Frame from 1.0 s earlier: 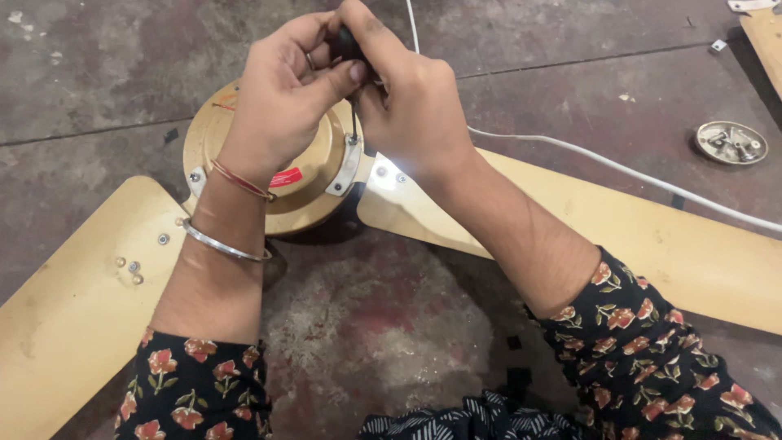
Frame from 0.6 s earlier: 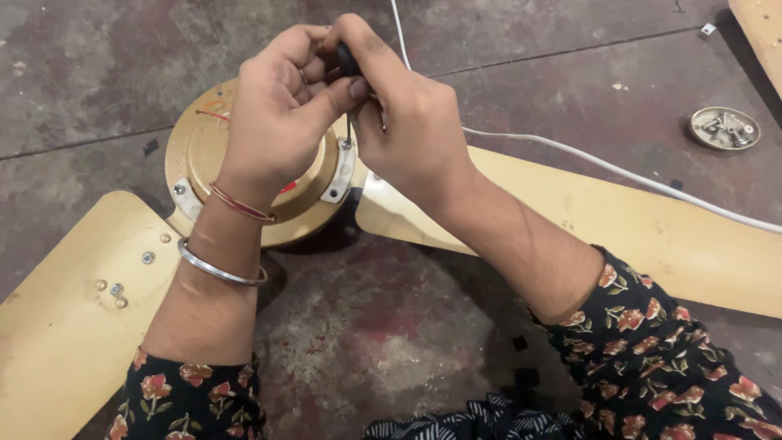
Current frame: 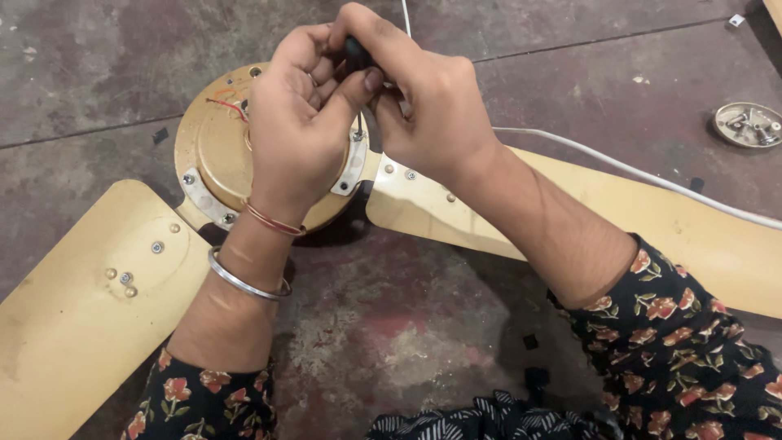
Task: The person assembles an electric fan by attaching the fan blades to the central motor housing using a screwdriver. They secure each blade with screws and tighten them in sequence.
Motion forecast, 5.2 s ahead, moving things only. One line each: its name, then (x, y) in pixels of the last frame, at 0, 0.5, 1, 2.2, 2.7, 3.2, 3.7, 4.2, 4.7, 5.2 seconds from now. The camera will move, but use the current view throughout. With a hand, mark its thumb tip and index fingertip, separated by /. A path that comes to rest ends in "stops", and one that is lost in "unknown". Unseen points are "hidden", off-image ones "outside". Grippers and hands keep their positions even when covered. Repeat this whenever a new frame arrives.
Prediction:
black-handled screwdriver: (358, 68) (345, 68) (344, 54) (364, 35) (379, 40) (376, 41) (350, 40) (353, 51) (446, 96) (427, 138)
left hand: (370, 75)/(357, 33) (368, 71)/(338, 58) (366, 59)/(353, 29) (374, 46)/(381, 10) (386, 51)/(394, 27) (383, 52)/(392, 33) (357, 41)/(365, 19) (371, 56)/(339, 56) (335, 130)/(342, 118) (335, 136)/(337, 128)
right hand: (376, 77)/(350, 21) (377, 77)/(326, 53) (331, 106)/(319, 5) (362, 56)/(361, 7) (371, 46)/(380, 25) (365, 51)/(379, 41) (348, 50)/(358, 43) (363, 86)/(336, 31) (443, 94)/(456, 59) (425, 135)/(424, 112)

